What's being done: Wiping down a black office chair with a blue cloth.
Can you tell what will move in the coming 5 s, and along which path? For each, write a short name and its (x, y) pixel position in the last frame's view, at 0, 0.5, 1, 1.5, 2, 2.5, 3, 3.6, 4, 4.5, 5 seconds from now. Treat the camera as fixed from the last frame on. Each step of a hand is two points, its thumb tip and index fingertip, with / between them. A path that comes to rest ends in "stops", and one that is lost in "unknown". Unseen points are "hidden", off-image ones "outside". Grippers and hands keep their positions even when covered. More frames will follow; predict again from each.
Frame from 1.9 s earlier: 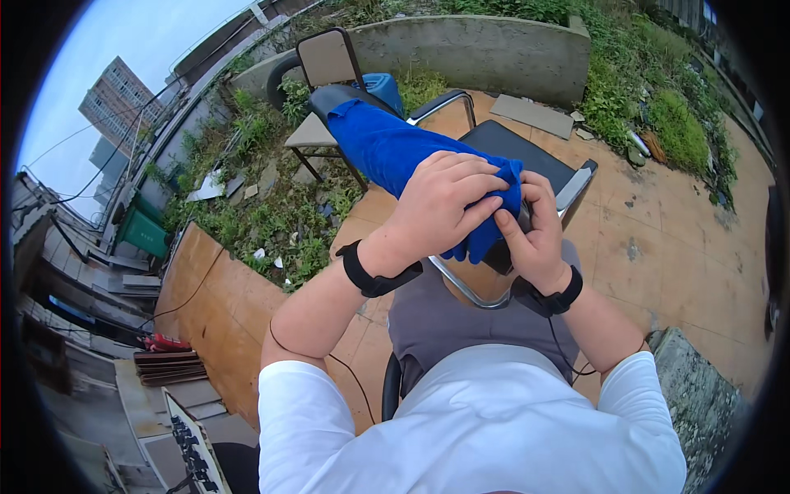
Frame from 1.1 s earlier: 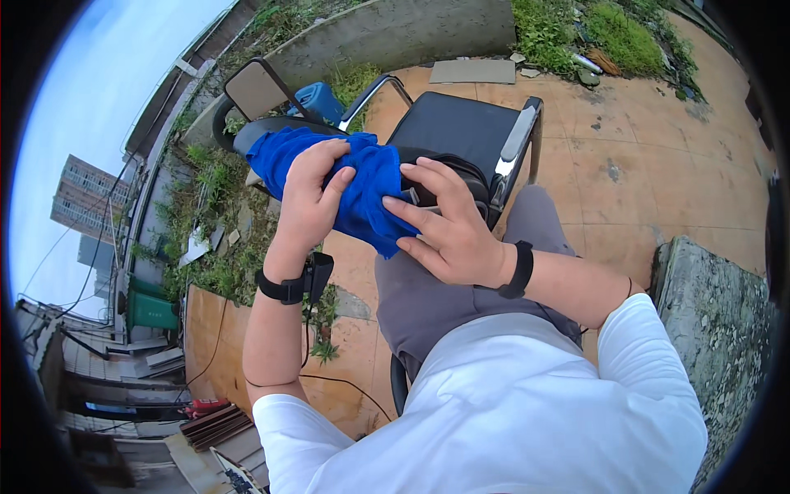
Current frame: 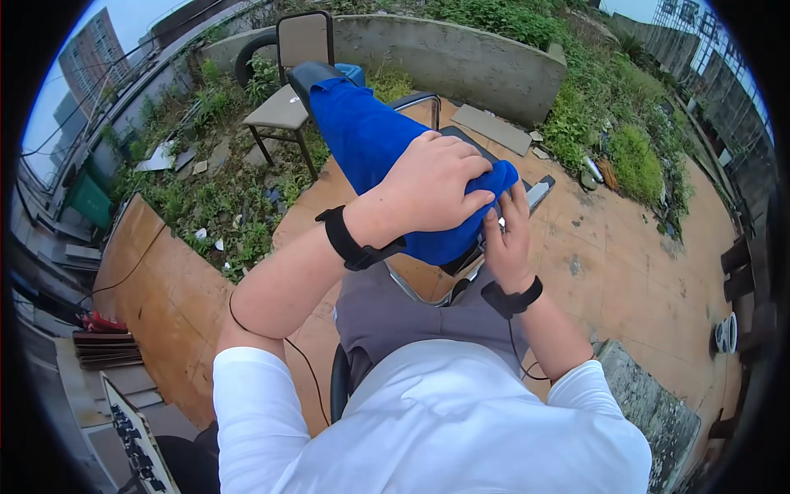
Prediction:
blue microfiber cloth: (401, 167) (393, 161) (388, 152) (372, 143) (378, 154) (378, 149) (390, 158) (312, 103) (296, 99) (333, 120) (382, 168)
left hand: (483, 192)/(481, 169) (471, 168)/(471, 162) (372, 89)/(381, 86) (383, 113)/(392, 109) (389, 109)/(388, 108) (386, 112)/(386, 112) (405, 132)/(409, 126) (320, 71)/(327, 72) (303, 64)/(307, 65) (334, 86)/(344, 79) (443, 177)/(453, 157)
right hand: (484, 214)/(492, 184) (469, 208)/(491, 167) (417, 266)/(429, 211) (443, 239)/(463, 197) (415, 202)/(437, 149) (413, 214)/(451, 158) (417, 214)/(448, 160) (426, 216)/(440, 185) (420, 223)/(439, 191) (420, 224)/(450, 178) (484, 212)/(479, 152)

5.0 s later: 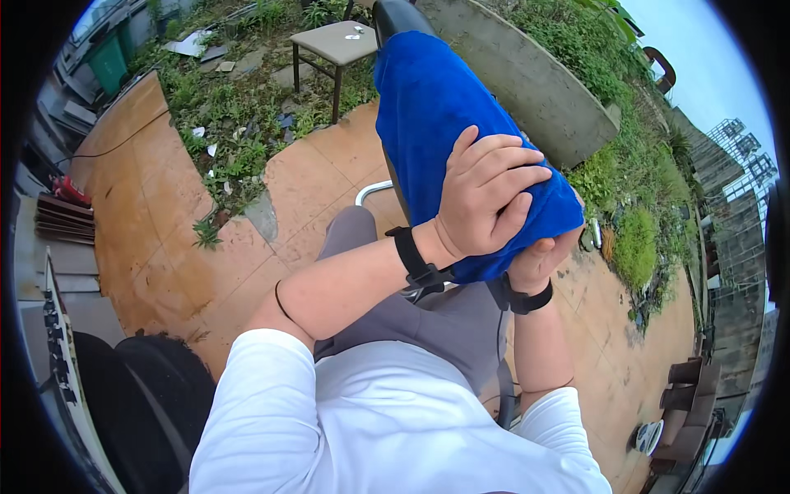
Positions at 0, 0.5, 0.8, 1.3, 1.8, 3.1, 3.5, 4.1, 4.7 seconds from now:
blue microfiber cloth: (459, 148) (436, 115) (398, 116) (373, 107) (398, 160) (416, 171) (397, 135) (403, 169) (428, 177)
left hand: (526, 193)/(540, 176) (440, 101)/(432, 58) (394, 58)/(387, 37) (358, 60)/(358, 47) (402, 122)/(406, 107) (421, 164)/(439, 149) (395, 111)/(401, 102) (406, 157)/(403, 159) (407, 184)/(400, 179)
right hand: (549, 250)/(556, 182) (553, 253)/(549, 182) (559, 261)/(552, 186) (555, 276)/(557, 199) (567, 286)/(569, 215) (596, 271)/(598, 224) (558, 271)/(595, 258) (549, 245)/(582, 237) (534, 231)/(565, 230)

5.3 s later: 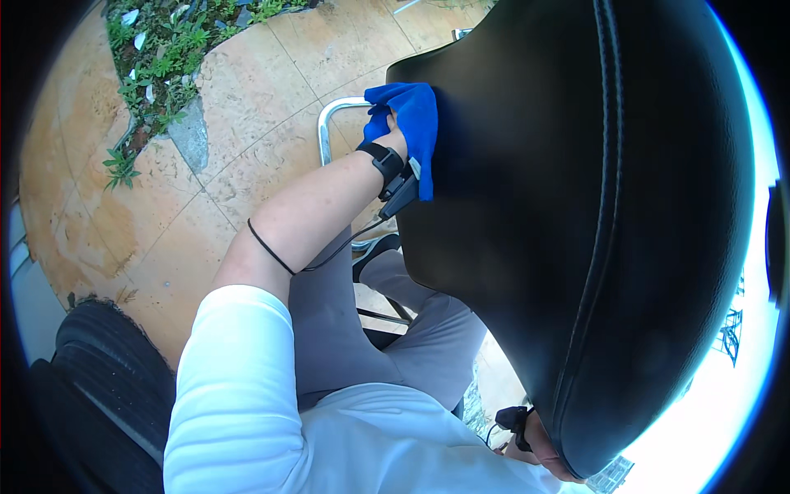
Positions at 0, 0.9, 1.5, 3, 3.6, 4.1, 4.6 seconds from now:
blue microfiber cloth: (411, 123) (443, 161) (456, 235) (448, 268) (456, 251) (477, 274) (497, 319)
left hand: (413, 111)/(408, 104) (456, 159)/(444, 162) (431, 210)/(421, 203) (453, 223)/(465, 217) (459, 249)/(477, 247) (493, 289)/(517, 290) (519, 324)/(552, 351)
right hand: (583, 394)/(597, 417) (600, 379)/(604, 414) (611, 383)/(607, 421) (568, 489)/(613, 456) (568, 491)/(611, 459) (580, 484)/(630, 447) (585, 480)/(627, 444)

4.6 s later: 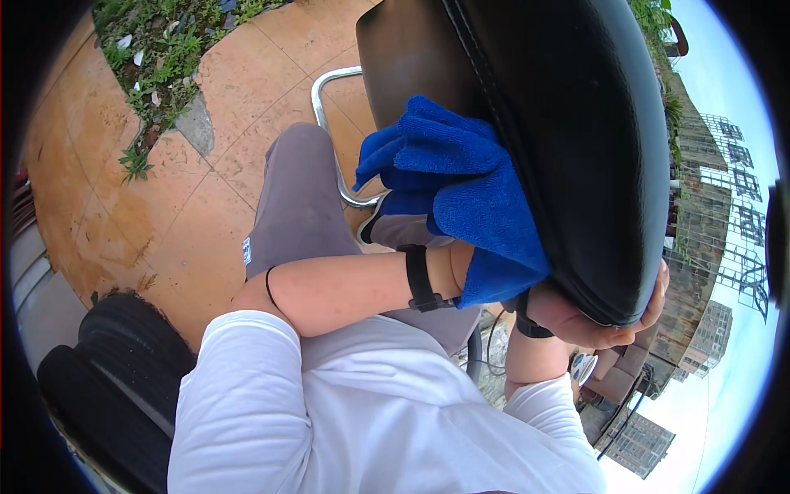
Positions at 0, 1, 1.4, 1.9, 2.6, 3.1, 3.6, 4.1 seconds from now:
blue microfiber cloth: (459, 191) (386, 212) (540, 234) (406, 55) (401, 83) (345, 128) (316, 143) (446, 191)
left hand: (487, 193)/(535, 212) (432, 247)/(441, 235) (516, 207)/(560, 261) (349, 31)/(385, 32) (370, 64)/(412, 62) (354, 122)/(383, 135) (415, 169)/(425, 134) (461, 214)/(481, 198)
right hand: (630, 347)/(665, 281) (553, 309)/(592, 243) (515, 260)/(551, 228) (510, 224)/(545, 195) (526, 160)/(539, 148) (515, 150)/(512, 146) (521, 158)/(518, 156) (519, 153)/(514, 147)

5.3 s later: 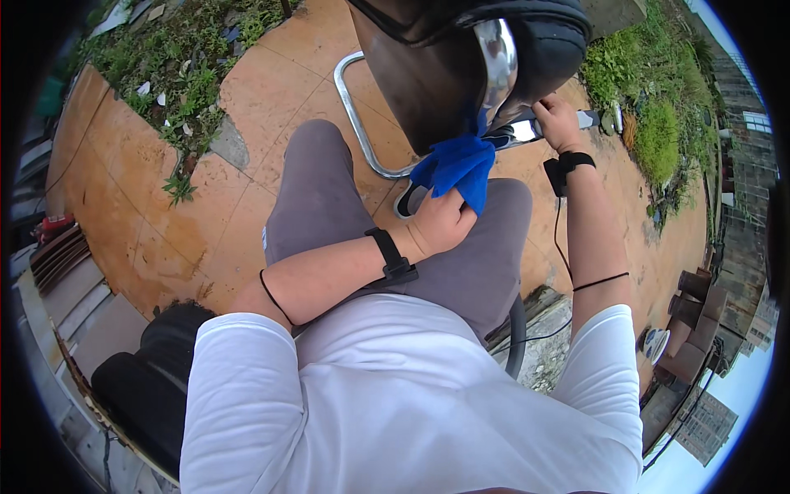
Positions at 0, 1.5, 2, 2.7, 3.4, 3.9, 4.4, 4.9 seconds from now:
blue microfiber cloth: (457, 167) (429, 153) (417, 167) (423, 167) (417, 157) (439, 155) (446, 152) (446, 152)
left hand: (471, 203)/(479, 171) (435, 165)/(430, 162) (423, 173)/(418, 167) (427, 173)/(429, 171) (428, 175)/(422, 172) (446, 163)/(439, 162) (451, 173)/(442, 170) (449, 176)/(445, 171)

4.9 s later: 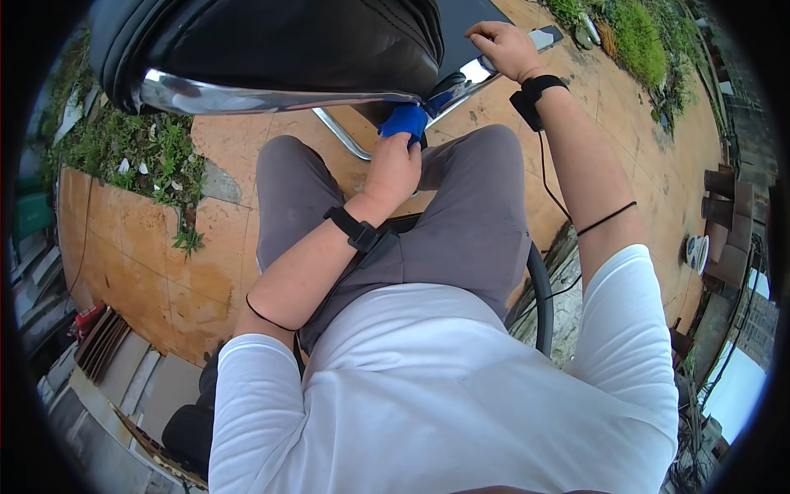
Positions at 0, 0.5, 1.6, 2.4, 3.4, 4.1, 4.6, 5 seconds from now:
blue microfiber cloth: (405, 123) (401, 125) (390, 137) (389, 144) (388, 140) (331, 129) (324, 170) (430, 179)
left hand: (416, 146)/(412, 142) (408, 150)/(406, 143) (390, 155)/(389, 148) (385, 160)/(386, 153) (389, 156)/(388, 146) (334, 151)/(337, 119) (391, 239)/(419, 203) (431, 247)/(439, 223)

